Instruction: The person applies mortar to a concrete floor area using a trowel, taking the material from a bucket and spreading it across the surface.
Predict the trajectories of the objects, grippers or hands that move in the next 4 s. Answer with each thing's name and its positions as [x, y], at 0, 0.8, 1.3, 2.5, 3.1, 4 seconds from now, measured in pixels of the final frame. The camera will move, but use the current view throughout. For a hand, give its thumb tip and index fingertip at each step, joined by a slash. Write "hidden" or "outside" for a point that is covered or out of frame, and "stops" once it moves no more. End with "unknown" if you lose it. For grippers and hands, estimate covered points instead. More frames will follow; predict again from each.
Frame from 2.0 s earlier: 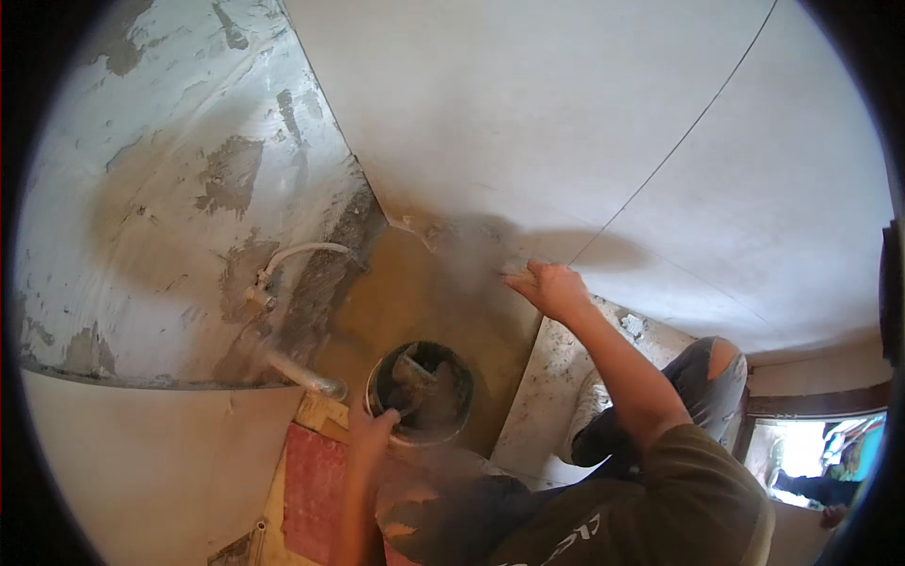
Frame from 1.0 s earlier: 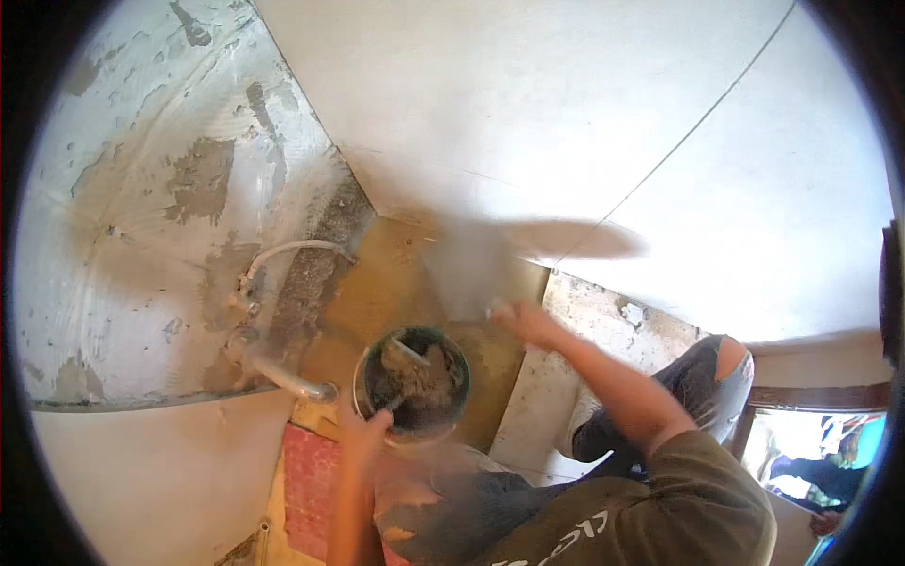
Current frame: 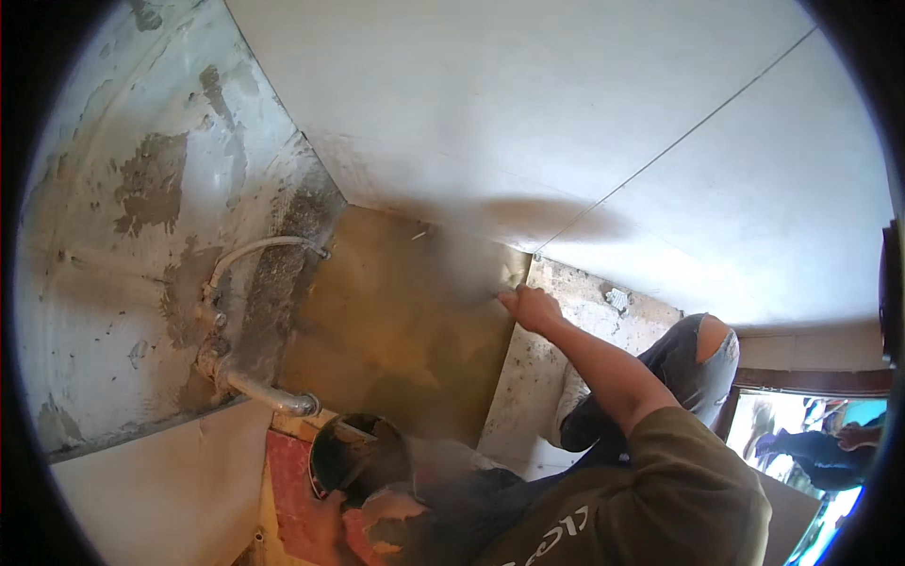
green bucket with yellow label: [356, 457] [368, 472] [372, 468] [366, 472] [363, 463] [364, 472]
pointed steel trowel: [478, 272] [476, 238] [477, 234] [456, 247] [453, 237] [486, 295]
right hand: [501, 296]/[520, 296] [500, 279]/[513, 267] [493, 263]/[505, 251] [462, 274]/[470, 261] [480, 287]/[478, 271] [483, 343]/[498, 339]

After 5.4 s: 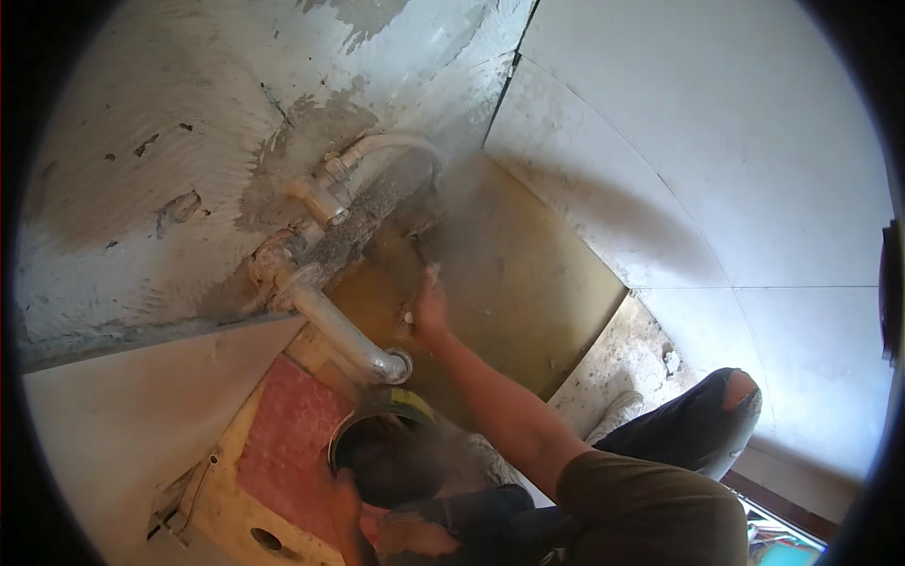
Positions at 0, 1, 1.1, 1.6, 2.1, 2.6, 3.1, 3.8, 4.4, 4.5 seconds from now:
green bucket with yellow label: [385, 450] [388, 448] [388, 448] [388, 448] [388, 448] [388, 448] [388, 448] [384, 449] [391, 466] [379, 483]
pointed steel trowel: [421, 243] [472, 247] [470, 249] [436, 237] [392, 257] [367, 277] [379, 256] [464, 305] [402, 397] [385, 397]
white flexible water hose: [396, 140] [392, 151] [391, 150] [515, 142] [514, 180] [388, 142] stops
left hand: [349, 472]/[341, 442] [445, 178]/[447, 174] [450, 180]/[450, 178] [517, 145]/[519, 130] [537, 157]/[503, 127] outside/[349, 552] outside/[368, 550] [339, 494]/[334, 482] [296, 532]/[308, 535] [280, 544]/[294, 544]
right hand: [430, 266]/[414, 278] [464, 276]/[455, 289] [465, 277]/[458, 289] [424, 272]/[429, 285] [382, 261]/[393, 268] [365, 302]/[374, 304] [376, 275]/[371, 279] [475, 356]/[474, 350] [449, 426]/[434, 397] [446, 428]/[429, 398]

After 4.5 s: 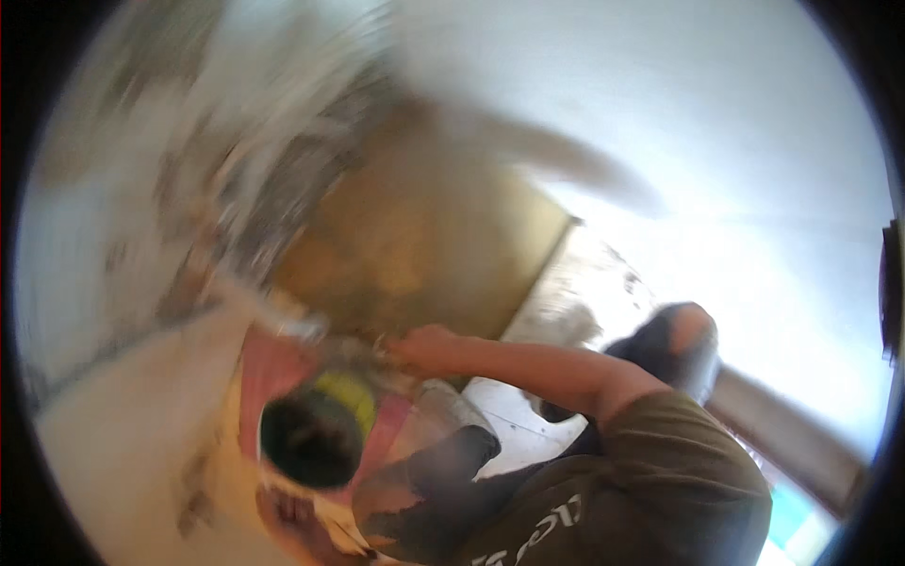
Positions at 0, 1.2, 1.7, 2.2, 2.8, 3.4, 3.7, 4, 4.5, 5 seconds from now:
green bucket with yellow label: [317, 430] outside [619, 433] [533, 400] [557, 370] [546, 407] [518, 480] [519, 477] [558, 430] [572, 400]
pointed steel trowel: [346, 350] [660, 432] [618, 356] [649, 311] [690, 362] [617, 363] [527, 370] [593, 277] [630, 330] [628, 410]
whitish chunk of rubble: [646, 297] [646, 297] [646, 297] [646, 297] [678, 349] hidden hidden hidden hidden hidden
left hand: [261, 493]/[273, 491] outside [559, 442]/[556, 452] [468, 415]/[459, 408] [521, 360]/[507, 355] [478, 429]/[483, 410] [448, 506]/[427, 488] [451, 501]/[427, 488] [498, 465]/[472, 448] [518, 429]/[500, 411]
right hand: [406, 374]/[388, 346] [645, 470]/[642, 458] [627, 386]/[626, 378] [660, 335]/[663, 333] [701, 388]/[708, 376] [629, 398]/[632, 384] [545, 391]/[546, 381] [588, 309]/[584, 311] [633, 361]/[619, 358] [644, 434]/[645, 426]

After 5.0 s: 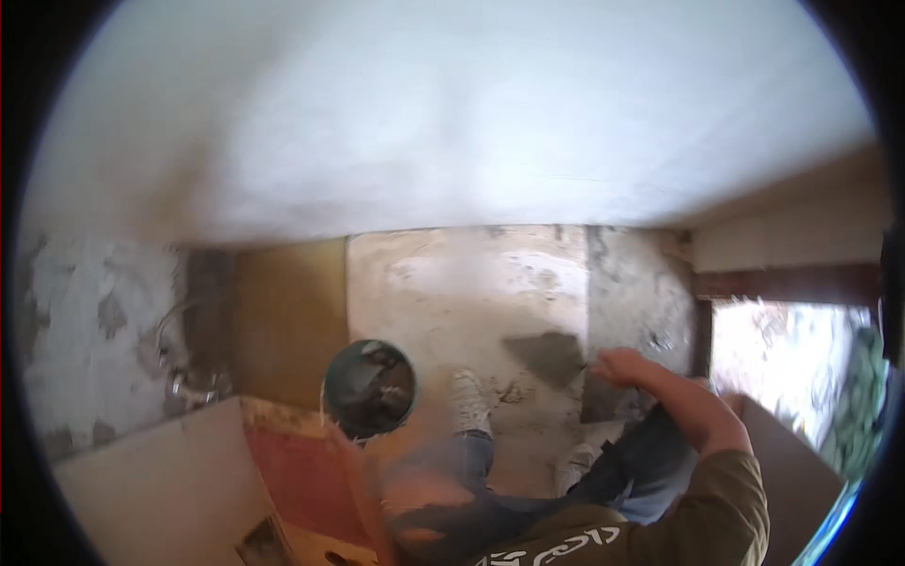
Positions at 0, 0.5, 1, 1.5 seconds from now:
pointed steel trowel: [550, 357] [483, 327] [473, 283] [568, 281]
left hand: [323, 427]/[335, 420] [316, 414]/[328, 408] [308, 405]/[311, 402] [334, 386]/[327, 385]
right hand: [589, 371]/[600, 359] [521, 333]/[534, 322] [507, 311]/[517, 303] [578, 316]/[580, 325]

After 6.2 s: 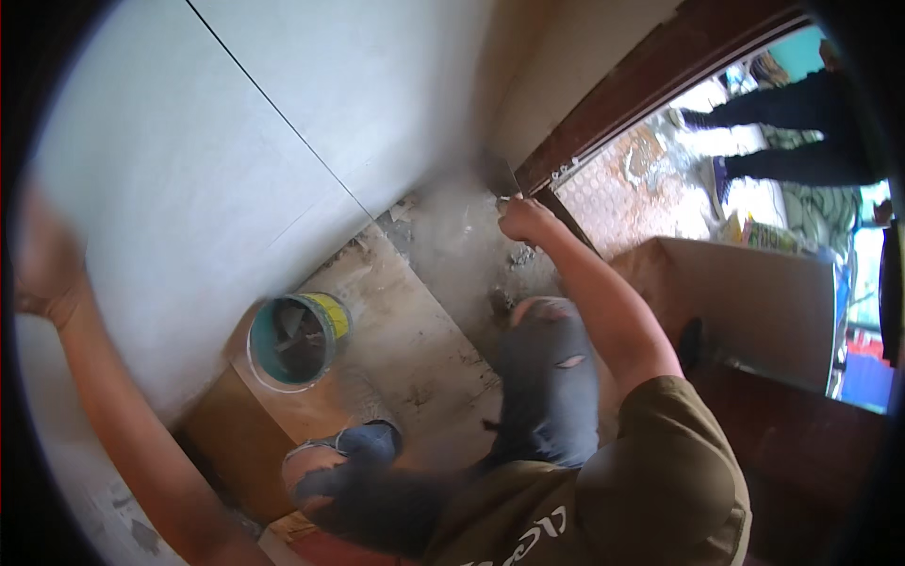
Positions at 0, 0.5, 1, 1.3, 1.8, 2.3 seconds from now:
green bucket with yellow label: [297, 338] [297, 338] [297, 338] [293, 337] [294, 335] [328, 327]
pointed steel trowel: [495, 177] [430, 323] [411, 345] [426, 339] stops
right hand: [503, 226]/[513, 213] [419, 381]/[432, 369] [418, 396]/[431, 390] [497, 292]/[512, 288] [363, 325]/[380, 309] [503, 331]/[516, 341]

